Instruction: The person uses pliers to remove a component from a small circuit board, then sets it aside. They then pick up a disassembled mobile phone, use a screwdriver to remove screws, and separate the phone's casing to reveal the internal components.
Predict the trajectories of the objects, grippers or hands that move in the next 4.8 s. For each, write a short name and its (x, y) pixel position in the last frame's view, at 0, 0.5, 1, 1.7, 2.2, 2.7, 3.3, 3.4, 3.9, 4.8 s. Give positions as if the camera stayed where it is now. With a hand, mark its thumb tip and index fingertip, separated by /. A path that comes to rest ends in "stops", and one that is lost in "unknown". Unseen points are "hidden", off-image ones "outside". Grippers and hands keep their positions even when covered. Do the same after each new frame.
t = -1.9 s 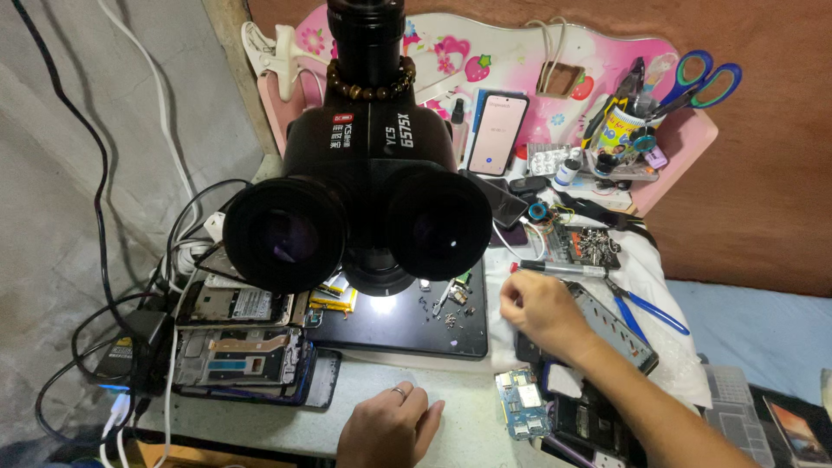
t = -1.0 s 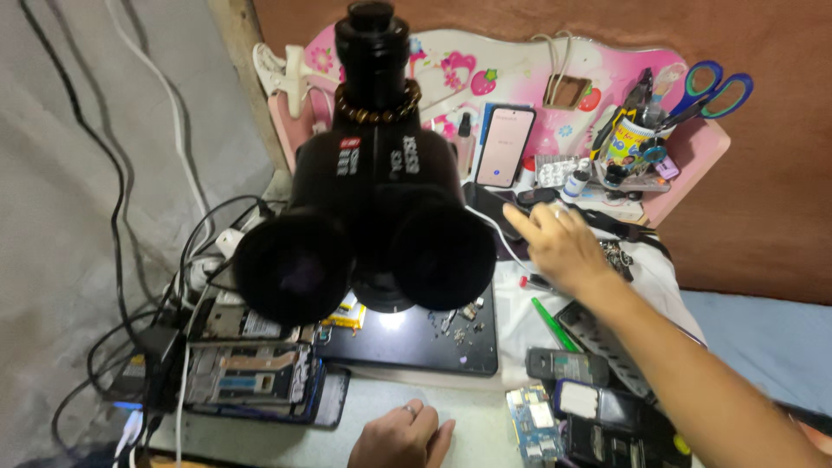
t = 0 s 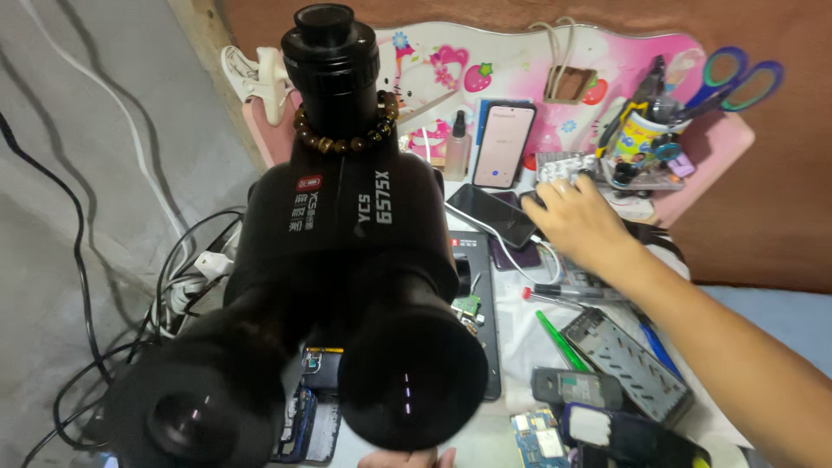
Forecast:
small blue circuit board: (539, 441) (539, 441) (537, 444) (459, 412) (454, 419) (478, 420) (485, 420) (486, 421) (451, 419) (464, 401)
blue-handled cutting pliers: (654, 341) (654, 341) (654, 341) (654, 341) (654, 341) (654, 341) (654, 341) (654, 341) (654, 341) (680, 345)
small metal shield cover: (549, 443) (549, 443) (547, 444) hidden hidden (484, 431) (492, 435) (491, 436) (483, 425) (468, 404)
left hand: (394, 307)/(382, 304) outside outside (420, 439)/(424, 441) (432, 457)/(429, 450) outside/(463, 433) outside/(468, 446) outside/(465, 445) (447, 451)/(437, 417) (453, 439)/(435, 380)
right hand: (544, 219)/(529, 203) outside outside outside (474, 451)/(482, 405) (494, 440)/(498, 404) (496, 454)/(509, 401) (494, 453)/(507, 400) outside/(509, 409) (662, 370)/(676, 359)

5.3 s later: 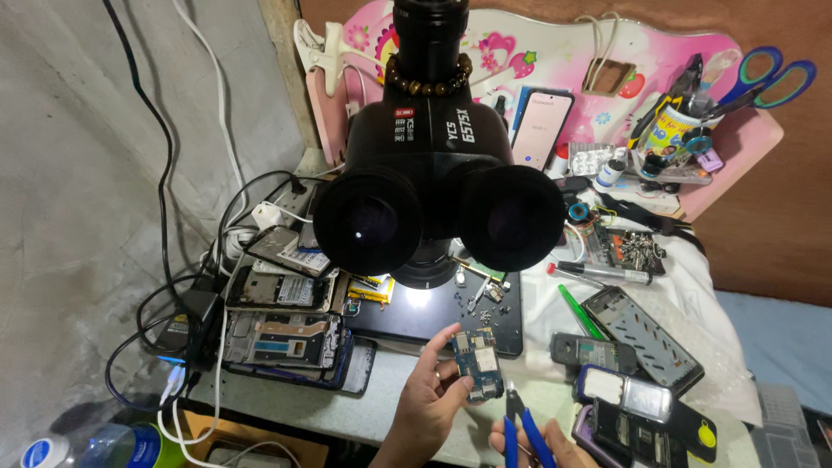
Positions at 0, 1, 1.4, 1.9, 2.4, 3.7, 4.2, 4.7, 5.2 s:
right hand: (552, 422)/(511, 424) (507, 445)/(521, 397) (509, 444)/(522, 395) (509, 438)/(521, 397) (511, 437)/(530, 399) (537, 437)/(540, 389) (540, 437)/(542, 392) (535, 439)/(534, 403) (523, 446)/(527, 407)

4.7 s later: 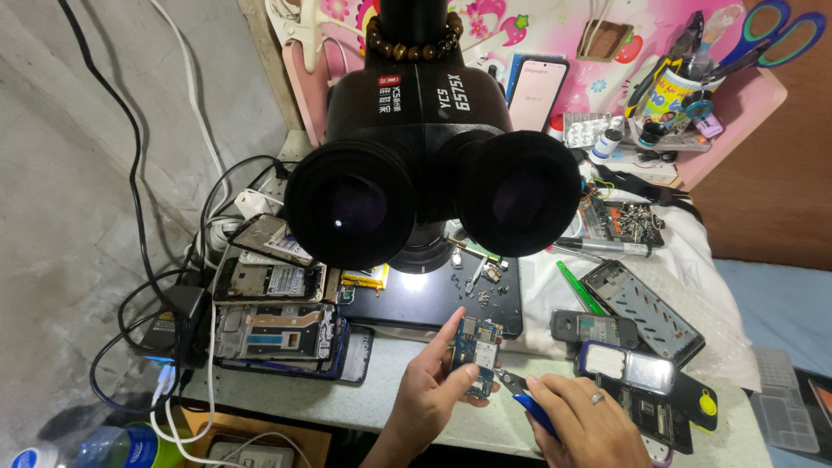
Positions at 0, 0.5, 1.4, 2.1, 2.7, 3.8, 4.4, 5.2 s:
blue-handled cutting pliers: (529, 403) (525, 409) (525, 399) (520, 398) (516, 393) (543, 384) (540, 378) (532, 392)
small metal shield cover: (486, 354) (481, 354) (483, 356) (487, 361) (490, 366) (495, 378) (498, 358) (495, 352)
left hand: (472, 371)/(459, 313) (472, 370)/(465, 313) (475, 370)/(469, 324) (478, 373)/(474, 330) (479, 377)/(481, 329) (482, 383)/(490, 334) (488, 370)/(484, 342) (477, 356)/(478, 334)
right hand: (537, 416)/(534, 381) (524, 423)/(527, 385) (539, 423)/(535, 375) (541, 414)/(532, 376) (539, 419)/(530, 376) (538, 401)/(533, 388) (526, 391)/(517, 366) (539, 416)/(545, 361)

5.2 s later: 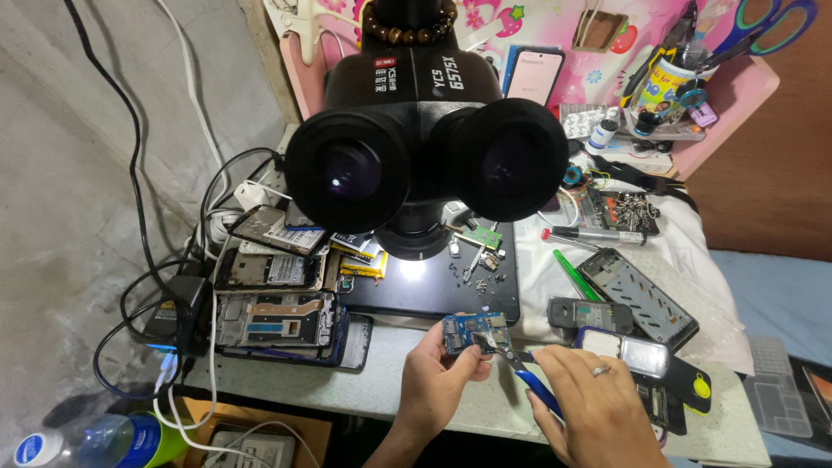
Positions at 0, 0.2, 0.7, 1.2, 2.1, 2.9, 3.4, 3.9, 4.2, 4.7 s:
small blue circuit board: (476, 333) (475, 334) (473, 334) (476, 330) (463, 325) (428, 304) (439, 290) (426, 285) stops
blue-handled cutting pliers: (530, 380) (530, 381) (515, 373) (537, 368) (595, 296) (485, 382) (480, 375) (476, 369) stops
small metal shield cover: (494, 341) (495, 342) (489, 342) (493, 345) hidden (555, 272) stops
left hand: (476, 346)/(477, 325) (475, 345)/(478, 327) (477, 347)/(475, 318) (475, 343)/(485, 330) (465, 342)/(438, 293) (439, 321)/(409, 301) (430, 307)/(417, 309) (425, 299)/(400, 278) stops
right hand: (538, 404)/(544, 349) (538, 403)/(542, 350) (521, 395)/(527, 364) (532, 378)/(534, 349) (588, 307)/(592, 281) (486, 404)/(490, 364) (446, 331)/(459, 296) (447, 276)/(443, 263) (445, 274)/(443, 272) (444, 277)/(439, 269)

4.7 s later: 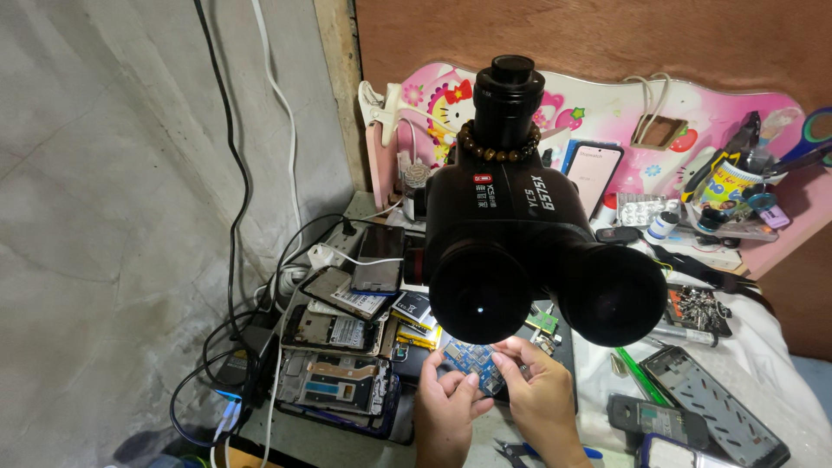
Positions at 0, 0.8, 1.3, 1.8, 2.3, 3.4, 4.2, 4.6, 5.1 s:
small blue circuit board: (476, 364) (482, 367) (496, 377) (531, 411) (529, 425) (431, 436) stops
blue-handled cutting pliers: (523, 455) (523, 455) (523, 455) (523, 455) (523, 455) (630, 428) (751, 381) stops
left hand: (472, 376)/(447, 350) (479, 381)/(455, 348) (492, 397)/(469, 360) (519, 434)/(503, 385) outside (508, 445)/(503, 428) (517, 459)/(512, 442) stops
right hand: (497, 357)/(493, 348) (484, 356)/(486, 352) (526, 371)/(517, 363) (533, 455)/(556, 417) outside/(543, 424) outside/(651, 444) (697, 421)/(696, 410) (659, 415)/(661, 395) outside/(709, 449)

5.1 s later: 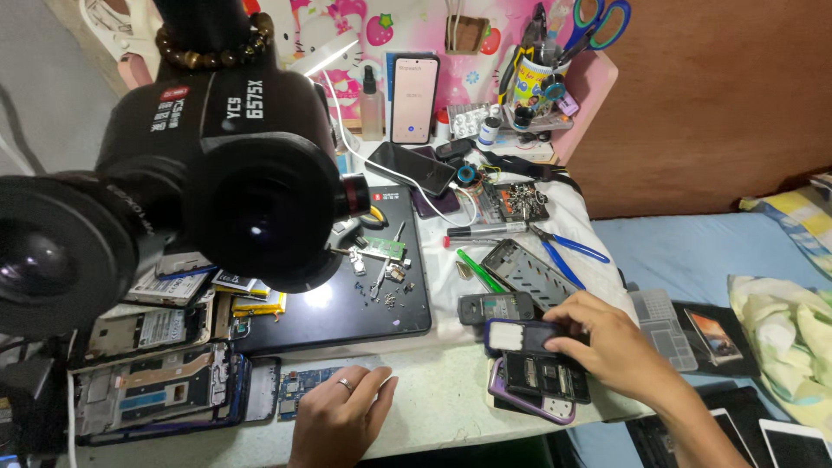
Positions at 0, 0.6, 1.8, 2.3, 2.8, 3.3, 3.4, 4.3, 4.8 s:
black keypad phone without back cover: (539, 377) (539, 376) (398, 385) (399, 371) (397, 371) (400, 372) (401, 372) (406, 371) (408, 384)
silver screwdriver with red cap: (485, 231) (485, 231) (485, 231) (434, 236) (469, 330) (457, 378) (460, 377) (458, 384) (443, 457)
left hand: (391, 385)/(384, 373) (418, 400)/(411, 385) (372, 366)/(380, 344) (358, 358)/(380, 338) (353, 363)/(375, 340) (347, 366)/(373, 345) (347, 366)/(373, 345) (387, 377)/(373, 345) (376, 389)/(369, 339)
right hand: (550, 345)/(548, 317) (561, 406)/(564, 358) (467, 257)/(469, 249) (452, 238)/(455, 230) (481, 337)/(482, 318) (447, 390)/(450, 364) (448, 388)/(450, 364) (449, 381)/(453, 368) (454, 421)/(460, 404)

